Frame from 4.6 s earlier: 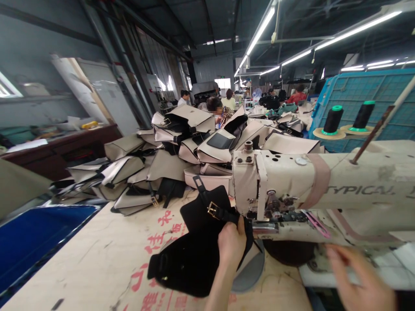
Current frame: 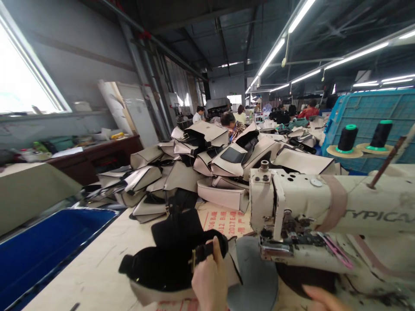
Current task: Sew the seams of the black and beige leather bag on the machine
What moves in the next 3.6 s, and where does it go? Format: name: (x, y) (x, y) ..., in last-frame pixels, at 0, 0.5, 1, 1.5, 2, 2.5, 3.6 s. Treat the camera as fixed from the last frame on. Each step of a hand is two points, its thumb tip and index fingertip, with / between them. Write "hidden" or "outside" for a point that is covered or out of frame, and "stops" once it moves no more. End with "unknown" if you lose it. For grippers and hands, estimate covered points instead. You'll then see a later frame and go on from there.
black and beige leather bag: (178, 263) (181, 265) (179, 279) (228, 251) (222, 282) outside outside
left hand: (215, 242)/(215, 248) (219, 229)/(219, 244) unknown

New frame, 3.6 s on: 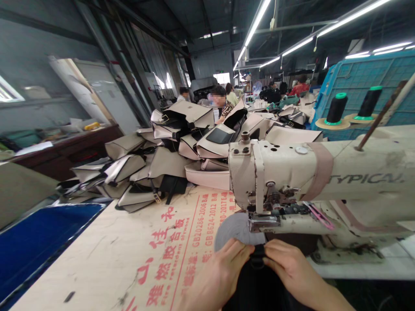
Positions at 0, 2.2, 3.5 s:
black and beige leather bag: (256, 283) (198, 266) (194, 264)
right hand: (266, 261)/(268, 270) (249, 228)/(245, 231) (250, 225)/(246, 224)

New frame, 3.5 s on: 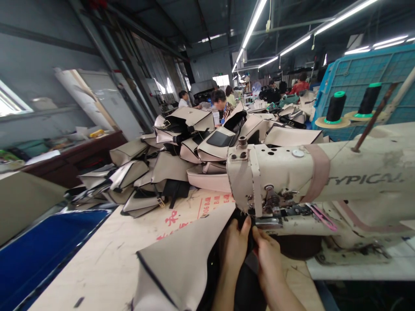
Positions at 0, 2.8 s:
right hand: (251, 227)/(248, 226) (306, 255)/(301, 244)

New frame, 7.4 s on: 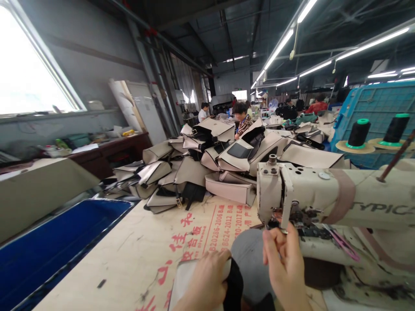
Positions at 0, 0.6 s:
black and beige leather bag: (207, 287) (182, 288)
left hand: (220, 285)/(230, 268) (208, 308)/(222, 293)
right hand: (267, 240)/(270, 225) (252, 279)/(247, 282)

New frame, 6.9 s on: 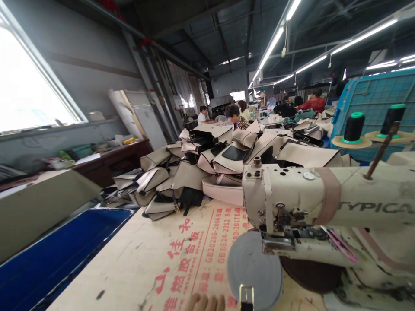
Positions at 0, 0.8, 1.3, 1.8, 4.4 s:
black and beige leather bag: hidden outside outside (256, 302) (261, 305)

